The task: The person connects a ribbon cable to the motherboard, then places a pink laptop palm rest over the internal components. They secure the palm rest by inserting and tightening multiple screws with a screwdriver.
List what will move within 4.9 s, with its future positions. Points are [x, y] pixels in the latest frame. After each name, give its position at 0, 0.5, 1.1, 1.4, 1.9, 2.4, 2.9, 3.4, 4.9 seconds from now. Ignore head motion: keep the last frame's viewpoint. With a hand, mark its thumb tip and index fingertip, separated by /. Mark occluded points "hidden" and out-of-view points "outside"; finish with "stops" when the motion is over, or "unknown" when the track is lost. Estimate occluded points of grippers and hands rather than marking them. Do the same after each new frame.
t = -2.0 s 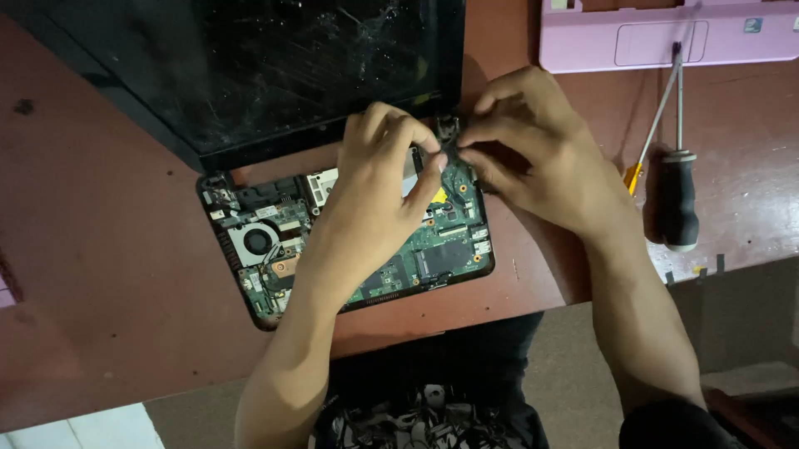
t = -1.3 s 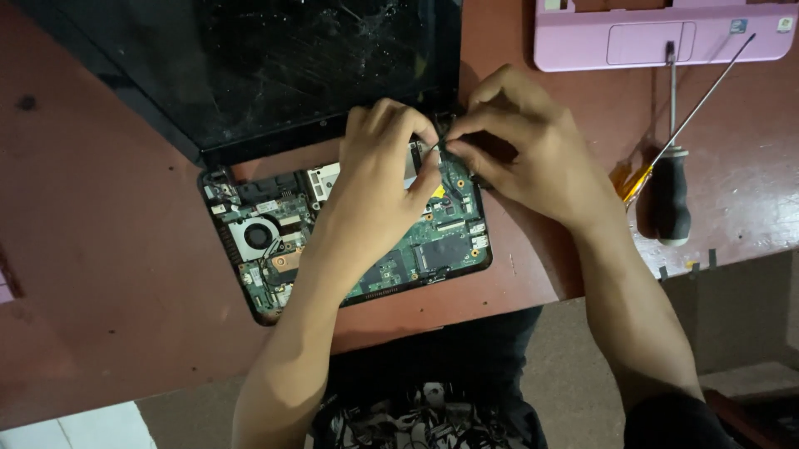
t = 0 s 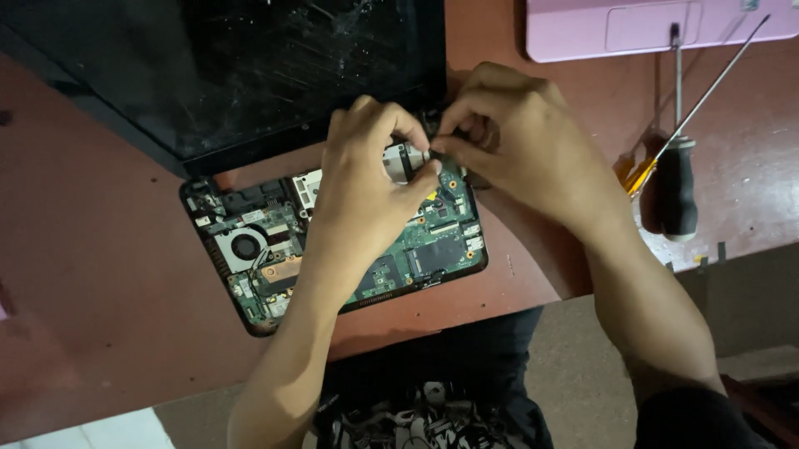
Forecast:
left hand: [433, 168]/[419, 153] [437, 173]/[426, 144] [431, 175]/[434, 152] [438, 158]/[436, 140] [447, 151]/[439, 137] [439, 147]/[444, 137] [436, 146]/[442, 142] [436, 149]/[437, 140] [428, 149]/[425, 144]
right hand: [438, 148]/[447, 135] [444, 148]/[451, 138] [453, 142]/[452, 134] [448, 141]/[458, 121] [451, 140]/[467, 133] [445, 176]/[464, 134] [446, 180]/[462, 145] [447, 172]/[469, 144] [453, 190]/[469, 141]

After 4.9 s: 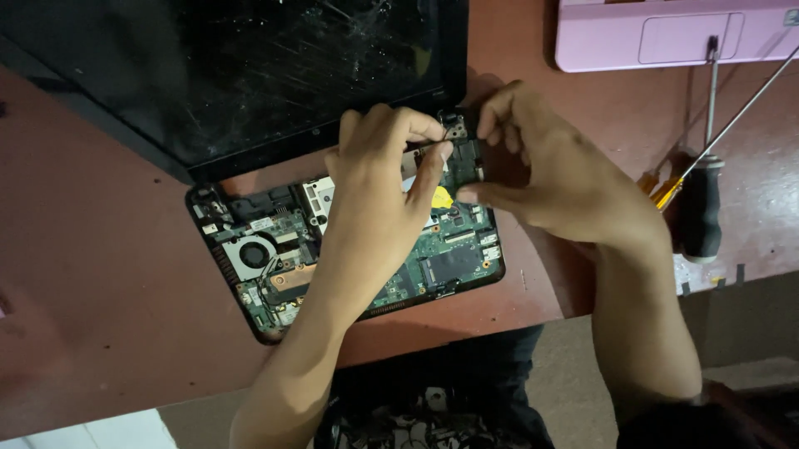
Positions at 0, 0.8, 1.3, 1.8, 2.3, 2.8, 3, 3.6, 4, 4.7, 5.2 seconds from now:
orange-handled screwdriver: [717, 137] [717, 137] [717, 137] [717, 137] [667, 147] outside outside [699, 199] [653, 234] [623, 260] [646, 147]
black-handled screwdriver: [705, 166] [705, 166] [718, 180] [741, 191] [710, 179] [717, 155] stops
left hand: [442, 152]/[440, 148] [462, 147]/[483, 145] [470, 152]/[461, 150] [457, 146]/[454, 150] [452, 150]/[475, 129] [452, 149]/[468, 137] [458, 148]/[468, 131] [455, 148]/[466, 119] [449, 148]/[464, 133] [459, 147]/[464, 139] [444, 147]/[467, 137]
right hand: [466, 195]/[485, 144] [554, 97]/[539, 85] [707, 239]/[746, 207] [738, 246]/[789, 248] [651, 225]/[624, 201] outside outside [732, 189]/outside [669, 239]/outside [629, 259]/outside [645, 114]/outside

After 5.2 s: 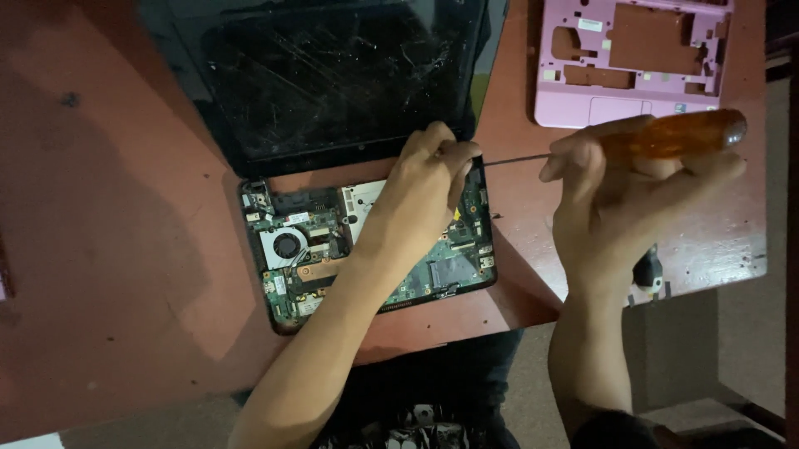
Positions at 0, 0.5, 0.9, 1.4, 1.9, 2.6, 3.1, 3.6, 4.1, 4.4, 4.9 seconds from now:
pink laptop palm rest: [632, 62] [632, 62] [632, 62] [632, 62] [632, 62] [632, 62] [632, 62] [632, 62] [632, 62] [627, 75] [681, 20]
orange-handled screwdriver: [605, 147] [642, 248] [572, 230] [566, 241] [567, 260] [538, 270] [526, 236] [528, 216] [523, 230] stops
left hand: [454, 168]/[472, 162] [461, 167]/[472, 144] [462, 164]/[470, 165] [461, 171]/[466, 152] [457, 172]/[463, 161] [93, 283]/[86, 279] [211, 296]/[210, 290] [213, 274]/[206, 252] [248, 276]/[242, 260] [224, 286]/[230, 281] [231, 299]/[230, 285]
right hand: [601, 137]/[725, 156] [661, 277]/[741, 261] [569, 234]/[670, 237] [576, 235]/[683, 285] [587, 270]/[640, 264] [539, 277]/[538, 283] [535, 270]/[517, 257] [538, 269]/[514, 245] [587, 191]/[607, 145] [588, 157]/[594, 51] [625, 120]/[623, 22]

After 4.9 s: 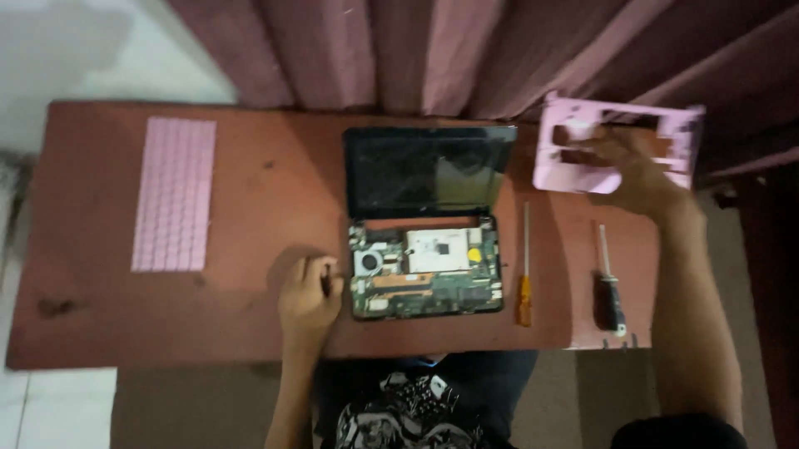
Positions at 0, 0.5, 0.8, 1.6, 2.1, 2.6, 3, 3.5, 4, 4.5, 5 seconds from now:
pink laptop palm rest: [615, 148] [488, 263] [421, 264] [422, 259] [421, 258] [421, 258] [420, 258] [421, 265] [423, 267] [426, 259] [424, 259]
left hand: [331, 278]/[333, 268] [336, 276]/[336, 261] [342, 285]/[342, 259] [347, 267]/[344, 254] [348, 269]/[345, 255] [347, 268]/[344, 254] [348, 269]/[343, 250] [353, 234]/[352, 216] [378, 230]/[351, 220] [393, 233]/[362, 215] [397, 234]/[359, 216]
right hand: [591, 203]/[585, 146] [472, 331]/[459, 288] [408, 324]/[395, 294] [405, 315]/[392, 287] [407, 317]/[395, 290] [406, 314]/[393, 287] [403, 309]/[395, 282] [492, 242]/[494, 217] [489, 249]/[494, 219] [472, 238]/[492, 211] [468, 234]/[493, 212]

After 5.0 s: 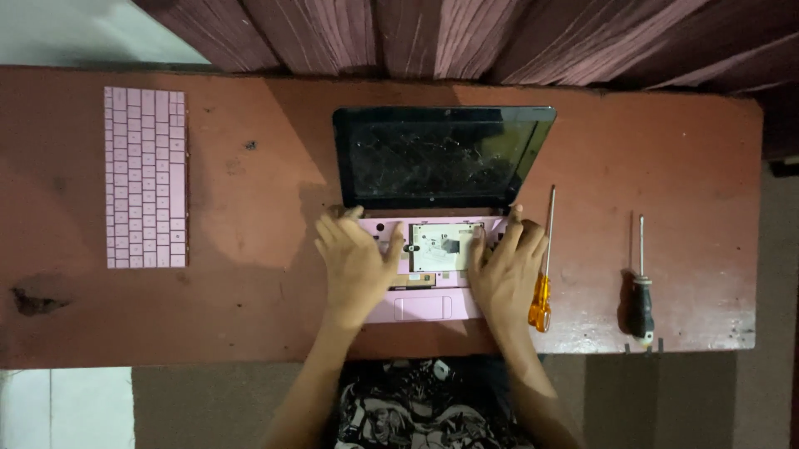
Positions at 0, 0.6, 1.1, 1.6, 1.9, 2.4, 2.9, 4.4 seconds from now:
small laptop with exposed motherboard: [432, 213] [437, 236] [466, 291] [444, 209] [420, 177] [418, 195] [423, 195] [560, 319]
pink laptop palm rest: [429, 268] [435, 277] [437, 264] [440, 252] [423, 227] [417, 247] [426, 249] hidden
left hand: [399, 231]/[356, 210] [400, 257]/[359, 214] [394, 260]/[356, 219] [382, 232]/[358, 221] [370, 216]/[341, 217] [416, 294]/[348, 207] [418, 298]/[348, 201] [477, 411]/[452, 355]
right hand: [483, 234]/[515, 209] [472, 245]/[510, 224] [490, 259]/[521, 258] [495, 225]/[522, 198] [488, 223]/[511, 209] [489, 243]/[504, 229] [492, 247]/[508, 231] [519, 245]/[499, 245]

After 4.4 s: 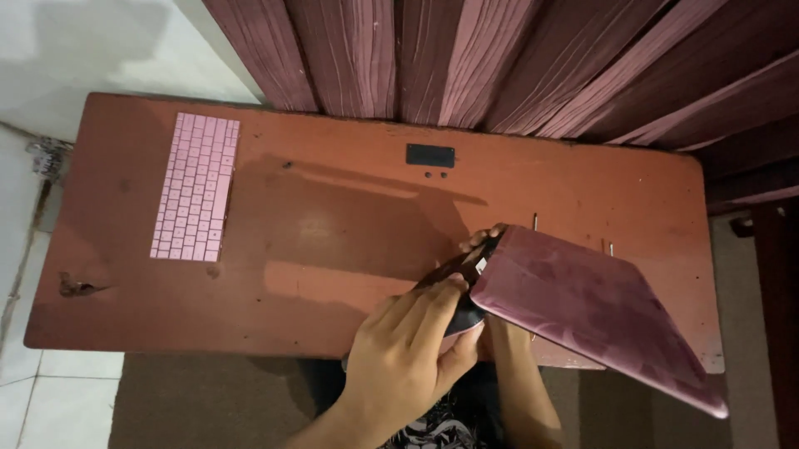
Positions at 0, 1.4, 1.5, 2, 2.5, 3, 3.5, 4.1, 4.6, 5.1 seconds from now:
small laptop with exposed motherboard: [543, 302] [415, 211] [415, 200] [448, 190] [444, 217] [443, 225] stops
pink laptop palm rest: hidden [435, 270] [437, 264] [457, 246] [440, 263] [441, 271] stops
left hand: [477, 324]/[459, 284] [342, 203]/[368, 221] [343, 201]/[368, 217] [415, 299]/[391, 251] [394, 290]/[367, 264] [361, 275]/[356, 271] [340, 239]/[346, 237] [311, 268]/[316, 238] [103, 274]/[107, 271] [87, 276]/[85, 269]
right hand: [509, 257]/[492, 260] [506, 325]/[508, 272] [494, 334]/[507, 282] [550, 269]/[529, 265] [511, 291]/[501, 283] [507, 304]/[522, 286] [499, 303]/[515, 285] [499, 304]/[519, 283] [540, 302]/[540, 309] [549, 311]/[547, 311]

